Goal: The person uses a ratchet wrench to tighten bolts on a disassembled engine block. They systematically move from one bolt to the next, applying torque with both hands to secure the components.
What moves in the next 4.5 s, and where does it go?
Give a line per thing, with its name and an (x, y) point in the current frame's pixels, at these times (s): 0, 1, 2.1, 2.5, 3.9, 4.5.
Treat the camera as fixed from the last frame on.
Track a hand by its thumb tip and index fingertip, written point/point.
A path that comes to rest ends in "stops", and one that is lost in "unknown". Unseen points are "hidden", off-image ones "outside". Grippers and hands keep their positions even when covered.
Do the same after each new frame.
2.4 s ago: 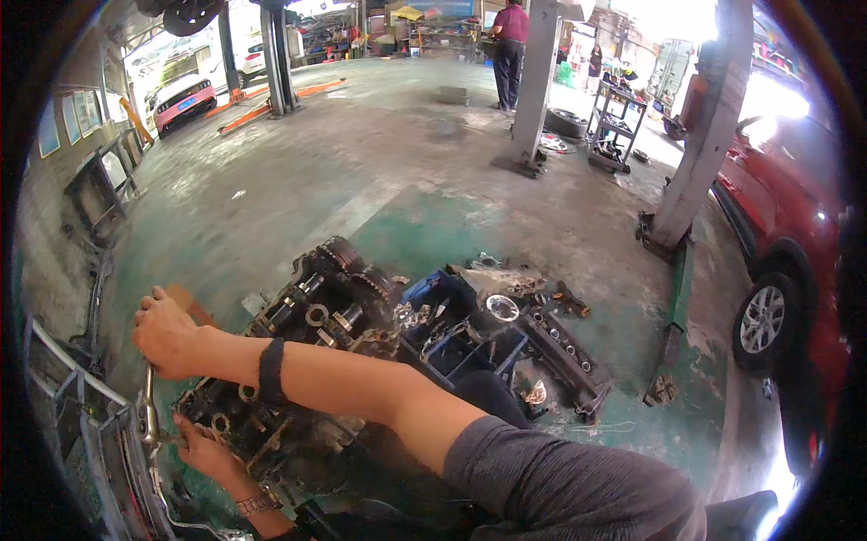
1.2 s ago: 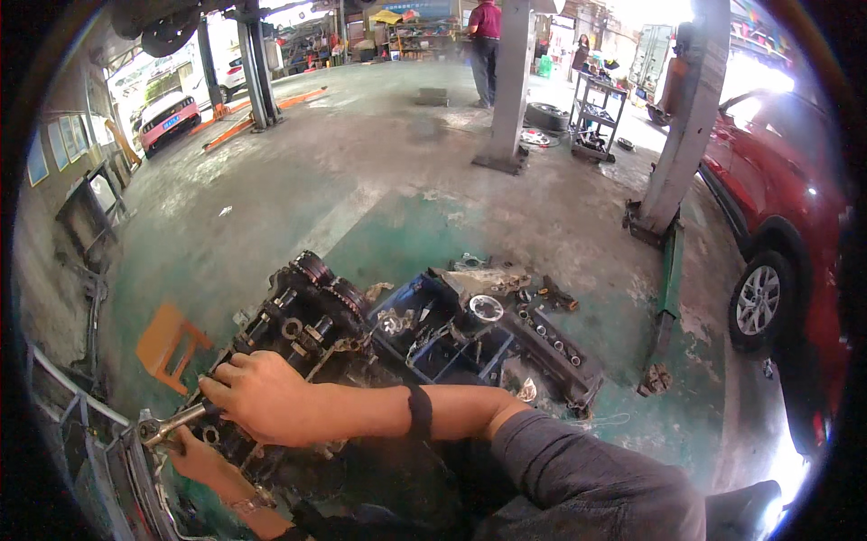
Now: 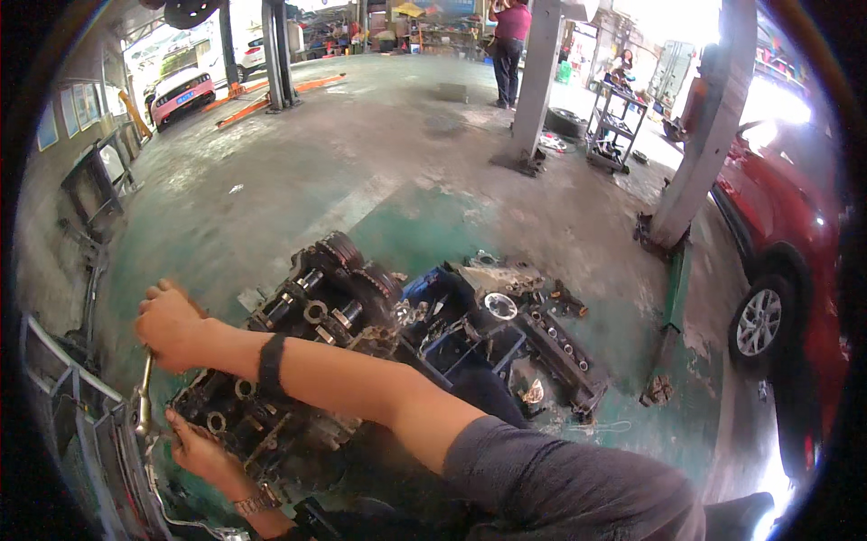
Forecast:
chrome ratchet wrench with black grip and socket extension: (145, 379) (202, 436) (162, 368) (165, 365) (224, 370) (173, 353)
left hand: (164, 406)/(192, 429) (174, 404)/(191, 410) (196, 390)/(224, 418) (198, 396)/(219, 418) (198, 385)/(209, 404) (184, 397)/(212, 421)
right hand: (162, 355)/(156, 339) (278, 469)/(236, 414) (131, 378)/(124, 349) (137, 355)/(140, 342) (287, 386)/(255, 349) (176, 323)/(160, 313)

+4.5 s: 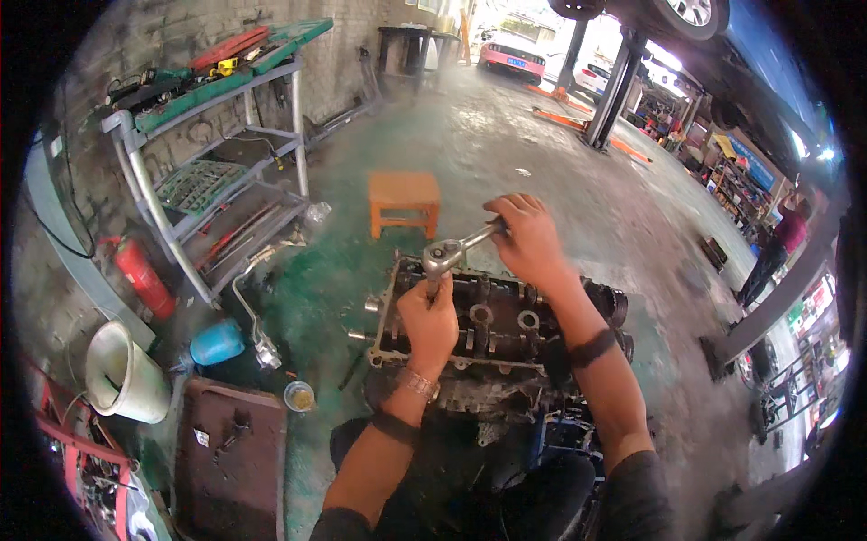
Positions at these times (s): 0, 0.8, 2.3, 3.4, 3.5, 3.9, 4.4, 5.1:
chrome ratchet wrench with black grip and socket extension: (473, 239) (452, 235) (500, 271) (448, 239) (449, 239) (476, 258) (482, 308) (469, 242)
left hand: (447, 270)/(442, 305) (440, 265)/(439, 305) (453, 281)/(448, 303) (435, 271)/(438, 303) (435, 271)/(437, 304) (440, 273)/(431, 287) (438, 282)/(435, 295) (441, 263)/(432, 305)
right hand: (494, 226)/(492, 208) (448, 207)/(465, 211) (536, 278)/(538, 251) (447, 210)/(462, 206) (450, 210)/(464, 207) (507, 253)/(521, 242) (529, 375)/(555, 328) (508, 240)/(505, 220)

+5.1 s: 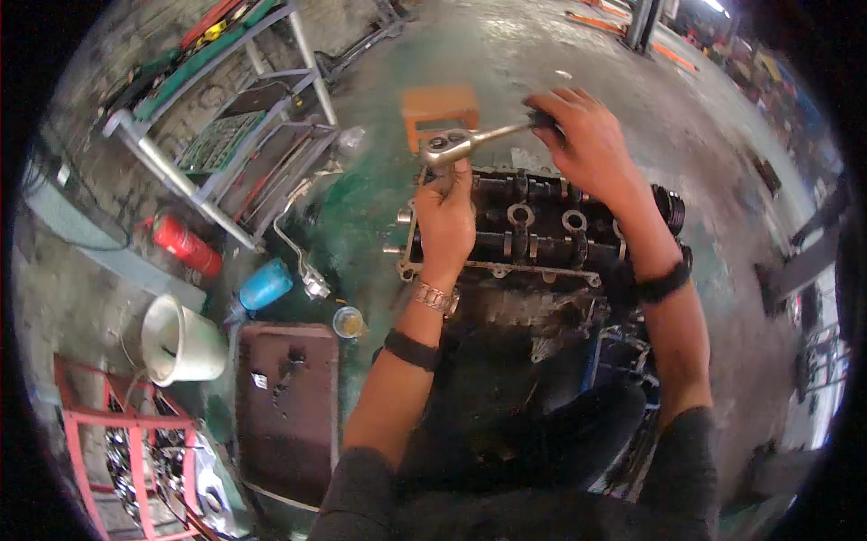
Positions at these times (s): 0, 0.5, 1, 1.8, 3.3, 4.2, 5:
chrome ratchet wrench with black grip and socket extension: (493, 134) (402, 139) (405, 127) (449, 132) (503, 171) (457, 139) (462, 147)
left hand: (464, 161)/(461, 209) (446, 157)/(439, 204) (441, 156)/(438, 196) (444, 158)/(442, 196) (460, 181)/(467, 205) (464, 181)/(469, 214) (457, 178)/(461, 211)
right hand: (538, 128)/(532, 106) (388, 120)/(408, 105) (402, 111)/(417, 102) (493, 129)/(500, 115) (563, 180)/(558, 141) (424, 110)/(444, 100) (470, 101)/(474, 95)

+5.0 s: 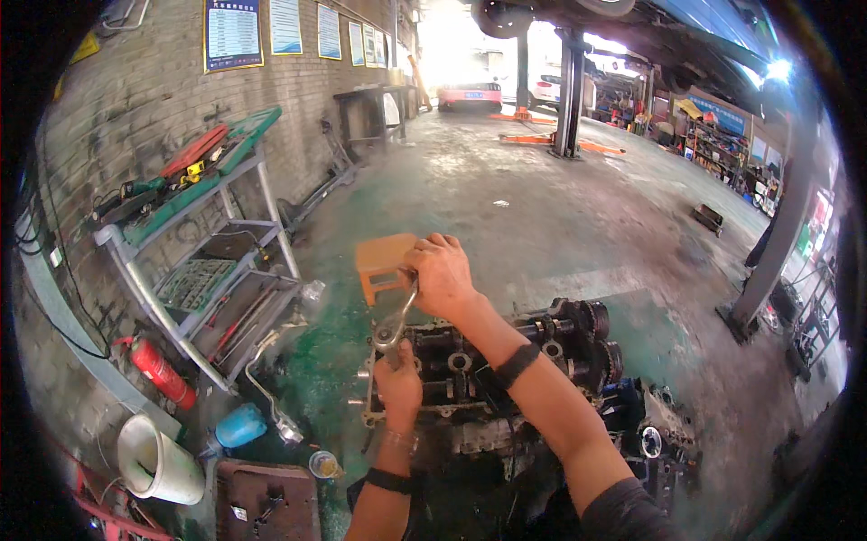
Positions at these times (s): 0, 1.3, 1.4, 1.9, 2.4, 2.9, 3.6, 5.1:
chrome ratchet wrench with black grip and socket extension: (404, 311) (450, 337) (451, 335) (454, 314) (398, 303) stops
right hand: (406, 272)/(409, 266) (497, 365)/(505, 321) (498, 363)/(505, 319) (493, 316)/(485, 291) (378, 281)/(374, 269) (381, 282)/(390, 277) (387, 278)/(392, 276) (401, 277)/(408, 274)

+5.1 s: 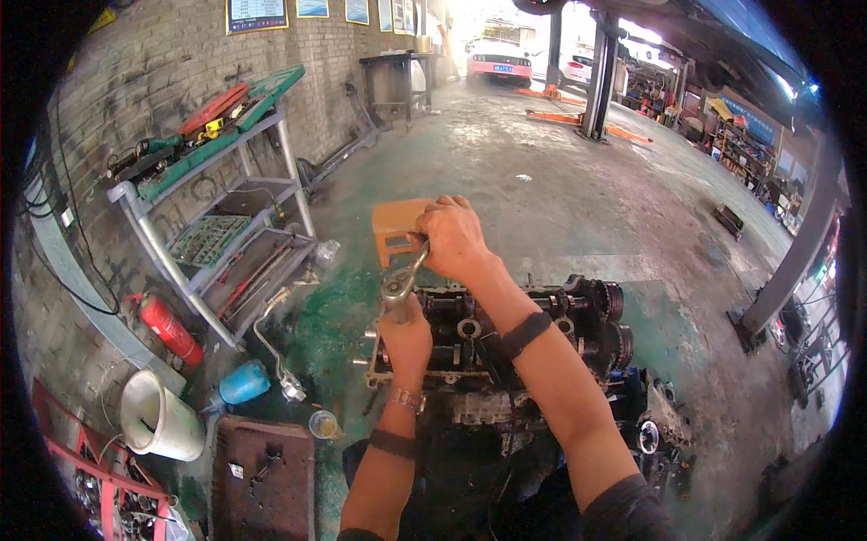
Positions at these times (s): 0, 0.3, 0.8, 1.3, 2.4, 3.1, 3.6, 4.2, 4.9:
chrome ratchet wrench with black grip and socket extension: (416, 264) (416, 265) (418, 265) (422, 264) (428, 265) (432, 266) (436, 268) (426, 225) (495, 258)
left hand: (411, 292)/(417, 312) (417, 291)/(415, 311) (415, 291)/(409, 308) (415, 293)/(413, 303) (411, 292)/(417, 317) (411, 293)/(416, 320) (425, 293)/(426, 310) (424, 259)/(428, 302) (464, 275)/(465, 315)
right hand: (417, 238)/(425, 235) (420, 238)/(427, 235) (423, 239)/(429, 235) (423, 241)/(436, 237) (430, 245)/(442, 238) (438, 245)/(448, 240) (444, 244)/(454, 240) (450, 196)/(455, 184) (523, 255)/(536, 245)

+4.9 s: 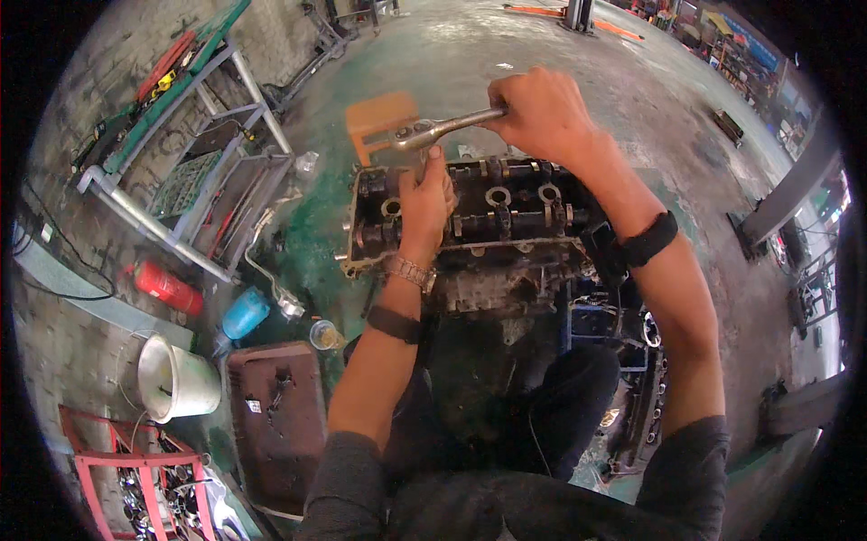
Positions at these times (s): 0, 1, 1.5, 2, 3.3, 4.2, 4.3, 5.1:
chrome ratchet wrench with black grip and socket extension: (461, 122) (433, 127) (496, 155) (497, 185) (452, 128) (485, 206) (493, 197) (411, 138)
left hand: (429, 142)/(436, 185) (437, 162)/(447, 204) (450, 165)/(448, 205) (462, 173)/(458, 183) (461, 167)/(454, 203) (448, 161)/(453, 198) (451, 169)/(454, 197) (452, 174)/(452, 202)
right hand: (491, 115)/(505, 105) (415, 100)/(432, 97) (529, 173)/(539, 141) (542, 235)/(537, 182) (432, 101)/(443, 88) (534, 276)/(530, 216) (555, 240)/(546, 182) (388, 127)/(383, 99)

